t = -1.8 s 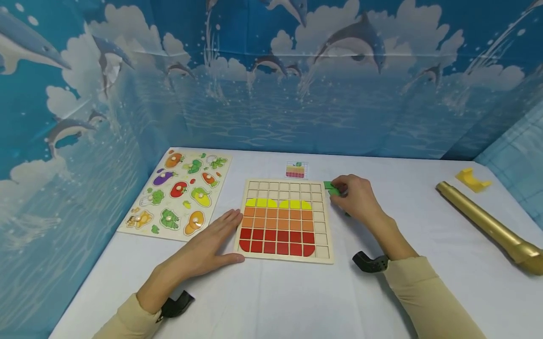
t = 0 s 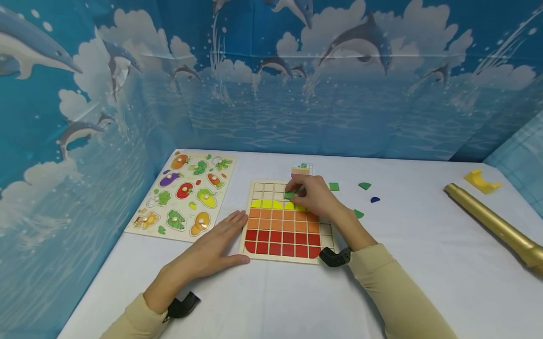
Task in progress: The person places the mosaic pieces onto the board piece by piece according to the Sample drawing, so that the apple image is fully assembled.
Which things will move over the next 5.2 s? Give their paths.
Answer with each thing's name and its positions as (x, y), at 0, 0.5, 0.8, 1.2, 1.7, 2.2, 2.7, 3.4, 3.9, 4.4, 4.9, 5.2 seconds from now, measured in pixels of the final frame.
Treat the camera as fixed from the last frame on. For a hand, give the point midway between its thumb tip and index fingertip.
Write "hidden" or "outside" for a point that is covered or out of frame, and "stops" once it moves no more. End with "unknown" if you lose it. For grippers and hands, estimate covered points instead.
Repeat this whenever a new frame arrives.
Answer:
green square tile: (333, 186) (333, 186) (333, 186) (333, 186) (333, 186) (336, 190) (337, 190) (305, 187) (301, 188) stops
right hand: (296, 195) (297, 197) (304, 195) (330, 189) (347, 184) (343, 190) (343, 190) (312, 187) (308, 189) (317, 187) (350, 182) (363, 184)

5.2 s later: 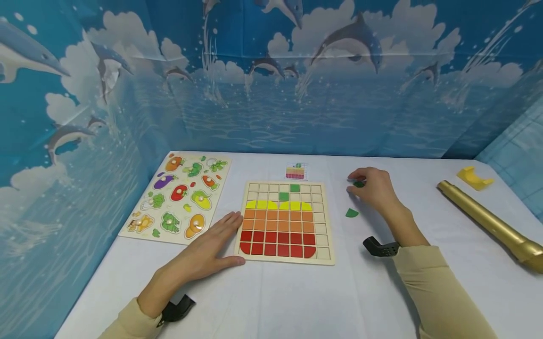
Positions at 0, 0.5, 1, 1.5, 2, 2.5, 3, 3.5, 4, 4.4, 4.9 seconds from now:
green quarter-circle tile: (360, 184) (358, 184) (347, 184) (310, 186) (285, 187) stops
right hand: (357, 183) (364, 184) (353, 184) (316, 187) (291, 188) (291, 188) (295, 186) (316, 191) (343, 206) (356, 216) (356, 217)

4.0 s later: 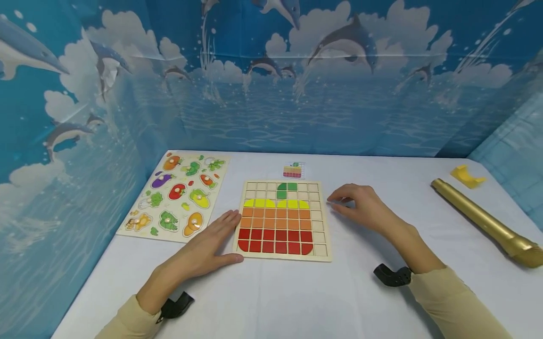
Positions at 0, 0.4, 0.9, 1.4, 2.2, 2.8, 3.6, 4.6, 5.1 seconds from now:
green quarter-circle tile: (348, 210) (348, 211) (348, 212) (344, 210) (304, 195) (292, 195) stops
right hand: (340, 204) (352, 213) (352, 214) (348, 212) (309, 197) (300, 195) (320, 194) (369, 195) (368, 195)

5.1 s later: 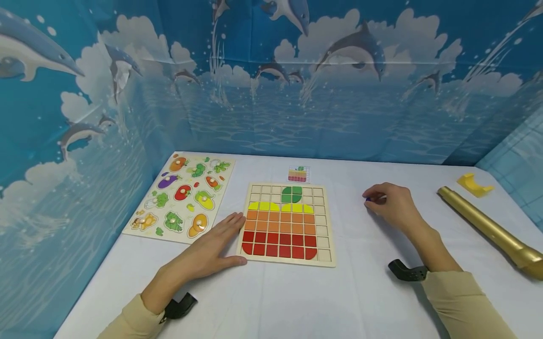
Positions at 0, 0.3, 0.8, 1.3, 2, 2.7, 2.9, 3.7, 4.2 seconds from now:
dark blue semicircle tile: (369, 199) (368, 199) (364, 199) (330, 191) (277, 194) (275, 198) stops
right hand: (374, 201) (374, 201) (371, 201) (337, 192) (285, 196) (280, 197) (280, 196) (339, 204) (397, 215)

